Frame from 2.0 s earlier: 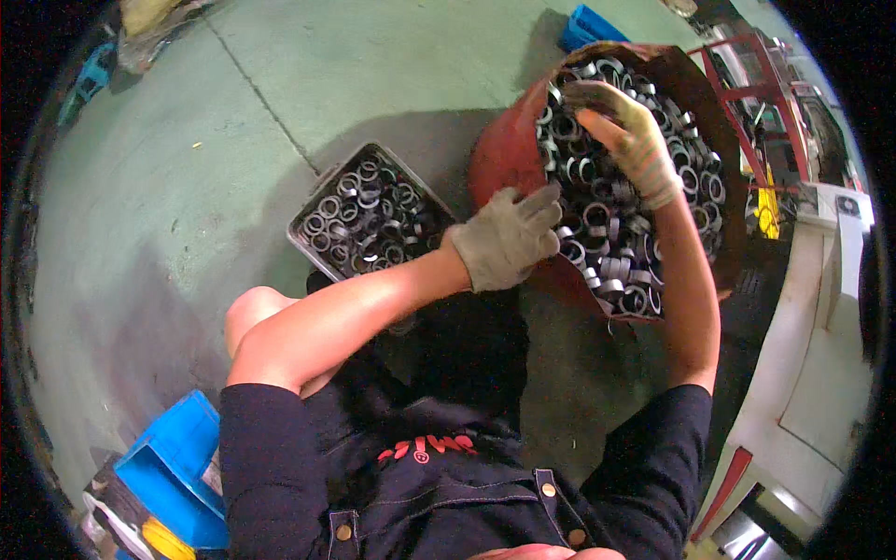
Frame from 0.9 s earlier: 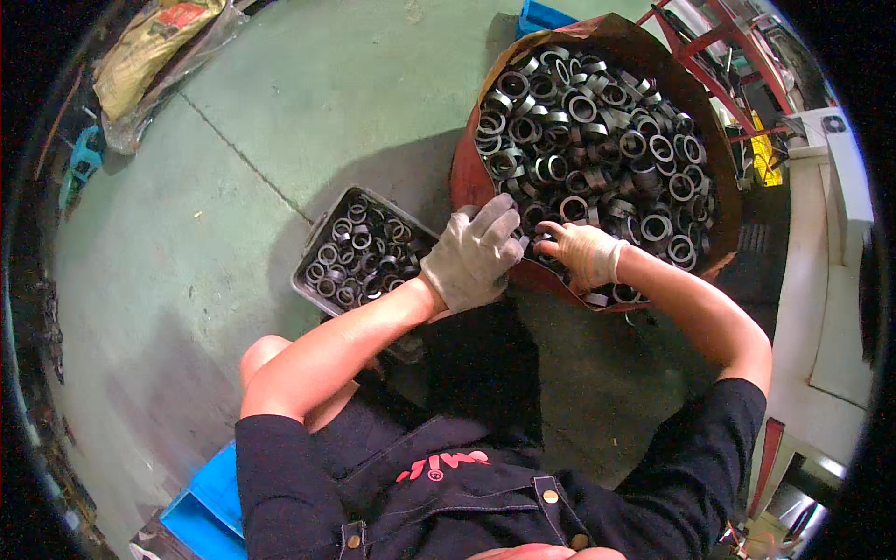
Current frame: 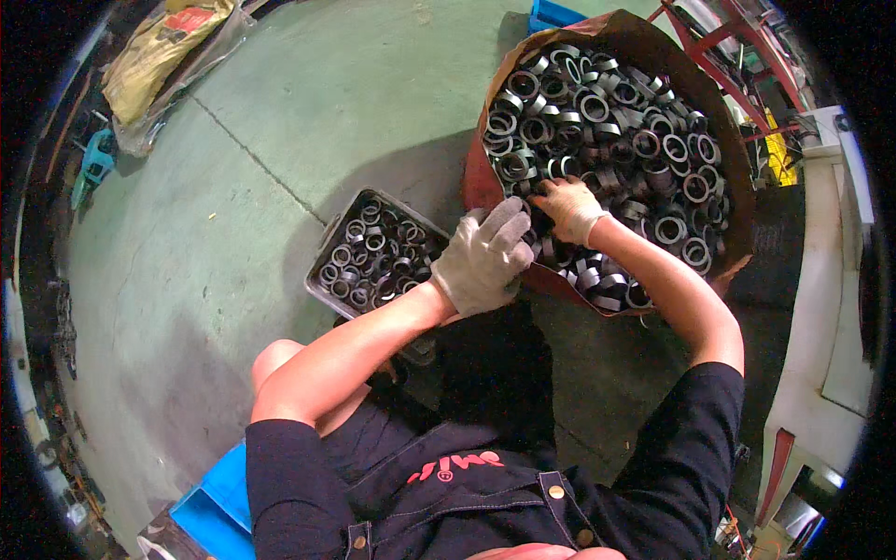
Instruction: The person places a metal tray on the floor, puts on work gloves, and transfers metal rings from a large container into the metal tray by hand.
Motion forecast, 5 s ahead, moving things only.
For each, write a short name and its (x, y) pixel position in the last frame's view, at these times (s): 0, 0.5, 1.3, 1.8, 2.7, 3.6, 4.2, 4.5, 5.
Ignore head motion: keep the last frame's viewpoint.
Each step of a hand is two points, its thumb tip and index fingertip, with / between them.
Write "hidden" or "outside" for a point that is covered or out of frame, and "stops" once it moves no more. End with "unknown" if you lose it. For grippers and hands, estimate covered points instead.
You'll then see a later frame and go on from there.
handful of metal rings: hidden (540, 219) hidden hidden hidden (450, 151) hidden hidden hidden
left hand: (514, 270)/(528, 250) (525, 288)/(528, 249) (521, 287)/(525, 252) (520, 281)/(523, 256) (533, 278)/(542, 253) (535, 268)/(550, 242) (520, 271)/(537, 247) (520, 275)/(531, 251) (520, 283)/(527, 252)
right hand: (554, 222)/(535, 201) (528, 232)/(535, 220) (509, 232)/(515, 198) (514, 213)/(503, 203) (528, 192)/(514, 201) (451, 161)/(436, 134) (506, 124)/(494, 97) (545, 245)/(533, 193) (510, 223)/(505, 177)

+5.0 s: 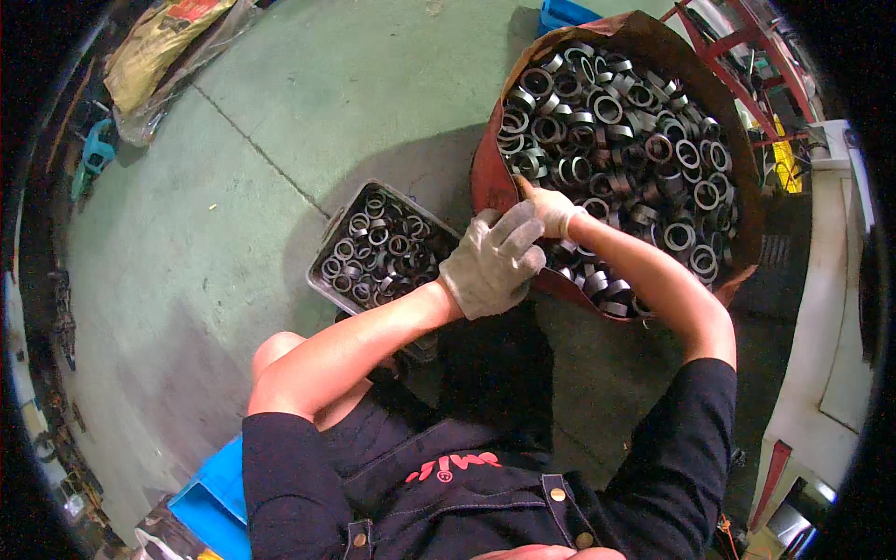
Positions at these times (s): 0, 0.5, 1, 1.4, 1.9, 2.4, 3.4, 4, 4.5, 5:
left hand: (528, 285)/(537, 254) (532, 289)/(543, 255) (528, 291)/(543, 256) (530, 288)/(538, 257) (524, 280)/(533, 251) (529, 265)/(543, 246) (533, 272)/(550, 256) (525, 286)/(535, 257) stops
right hand: (518, 222)/(514, 175) (520, 252)/(511, 208) (518, 240)/(519, 198) (515, 233)/(515, 209) (512, 227)/(500, 206) (569, 136)/(555, 99) (554, 149)/(555, 125) (518, 200)/(514, 160) (513, 186)/(507, 134) (507, 183)/(516, 148)

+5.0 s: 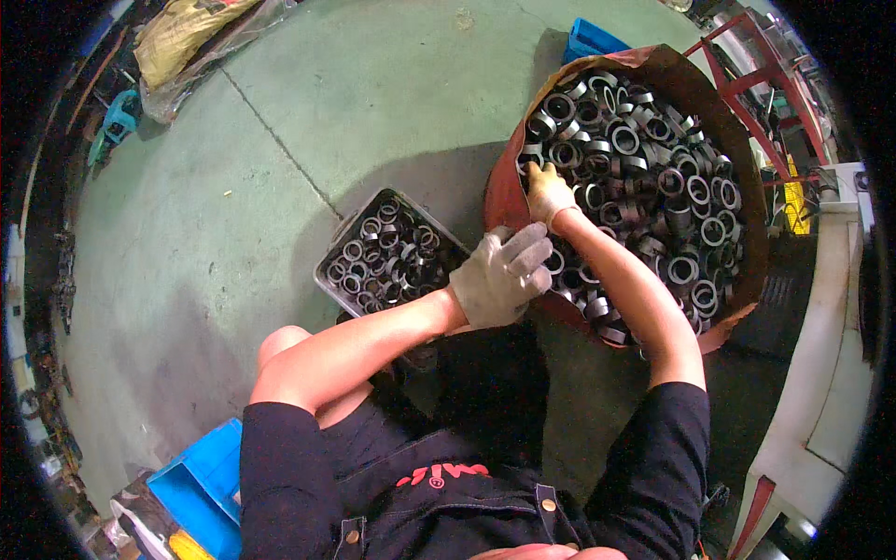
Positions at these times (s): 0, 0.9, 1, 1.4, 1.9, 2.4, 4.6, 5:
handful of metal rings: hidden hidden hidden hidden hidden hidden (594, 166) (410, 220)
left hand: (529, 309)/(542, 279) (530, 299)/(547, 276) (530, 299)/(548, 279) (532, 294)/(548, 277) (535, 298)/(550, 280) (548, 283)/(555, 282) (540, 298)/(560, 279) (555, 295)/(568, 279)
right hand: (519, 207)/(531, 173) (535, 198)/(530, 177) (536, 198)/(531, 179) (541, 191)/(532, 176) (546, 202)/(534, 177) (433, 317)/(437, 305) (582, 168)/(573, 140) (392, 229)/(383, 212)

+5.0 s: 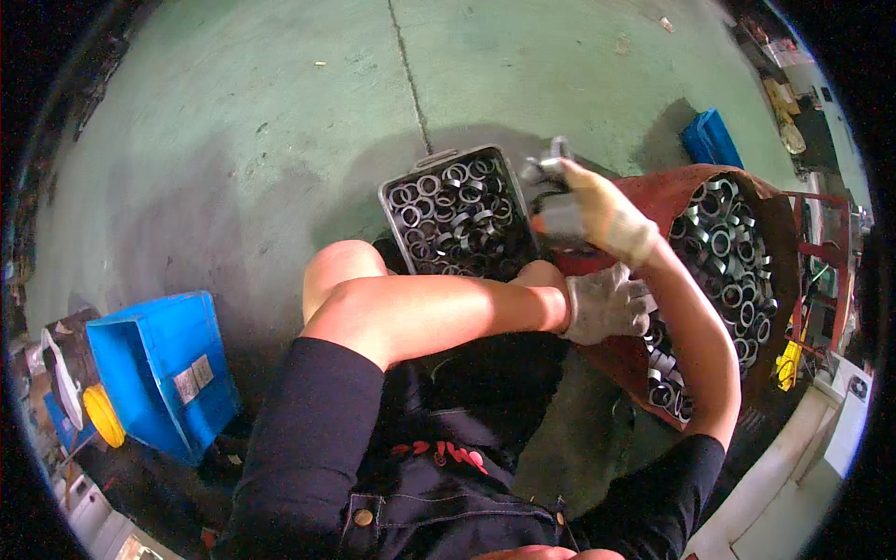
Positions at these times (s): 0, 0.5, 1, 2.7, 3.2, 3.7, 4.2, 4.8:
left hand: (619, 330)/(634, 323) (610, 323)/(626, 316) (596, 324)/(624, 318) stops
right hand: (541, 199)/(527, 175) (618, 145)/(616, 117) (623, 255)/(656, 220) (612, 250)/(626, 217) (601, 231)/(616, 208) (608, 229)/(609, 212) (619, 231)/(611, 219) (623, 234)/(613, 218)

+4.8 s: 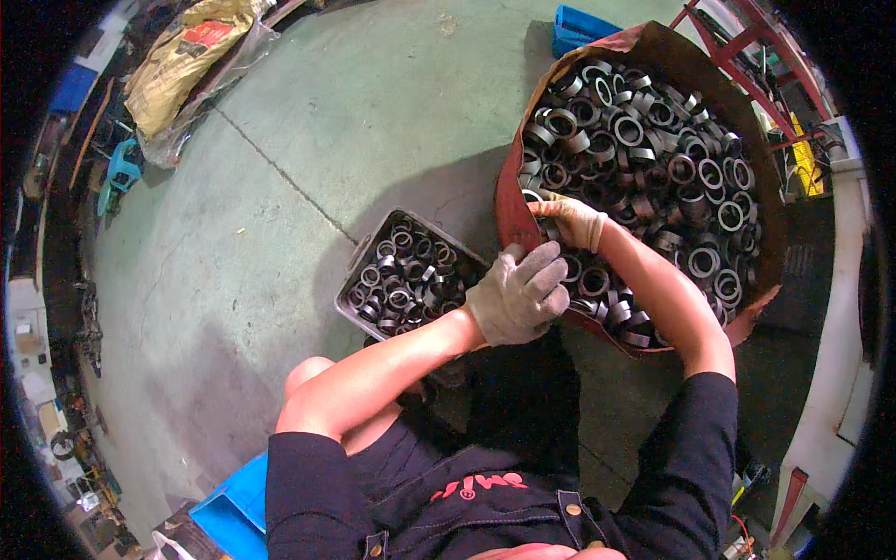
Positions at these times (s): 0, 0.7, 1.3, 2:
handful of metal rings: (540, 210) (563, 198) (607, 178) (572, 192)
left hand: (551, 316)/(561, 296) (559, 310)/(571, 289) (536, 320)/(552, 292) (428, 464)/(373, 454)
right hand: (530, 208)/(517, 197) (553, 200)/(536, 199) (617, 176)/(595, 173) (580, 188)/(556, 186)

